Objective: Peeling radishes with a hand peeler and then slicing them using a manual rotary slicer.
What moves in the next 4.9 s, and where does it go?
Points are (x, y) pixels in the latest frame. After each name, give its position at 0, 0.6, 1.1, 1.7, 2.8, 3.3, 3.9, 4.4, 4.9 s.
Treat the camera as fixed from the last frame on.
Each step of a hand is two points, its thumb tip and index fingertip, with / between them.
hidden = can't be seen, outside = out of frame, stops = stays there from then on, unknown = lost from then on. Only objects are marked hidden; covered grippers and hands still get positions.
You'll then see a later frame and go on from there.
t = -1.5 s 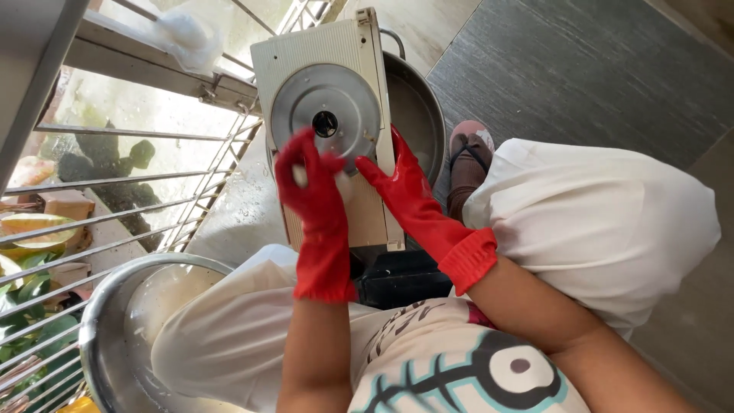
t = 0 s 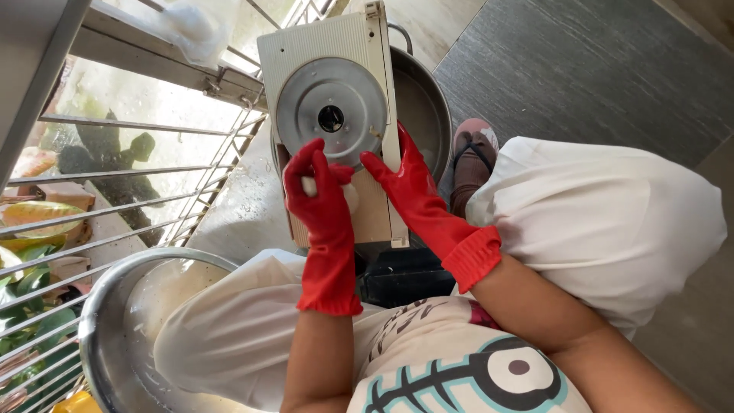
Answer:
peeled white radish: (329, 192) (324, 167) (324, 175) (319, 149) (334, 203) (335, 148) (335, 141) (340, 149) (336, 176)
left hand: (315, 157)/(310, 147) (307, 130)/(301, 121) (309, 140)/(302, 133) (295, 108)/(292, 102) (339, 213)/(318, 189) (340, 169)/(325, 139) (337, 160)/(325, 131) (345, 157)/(322, 131) (340, 198)/(321, 168)

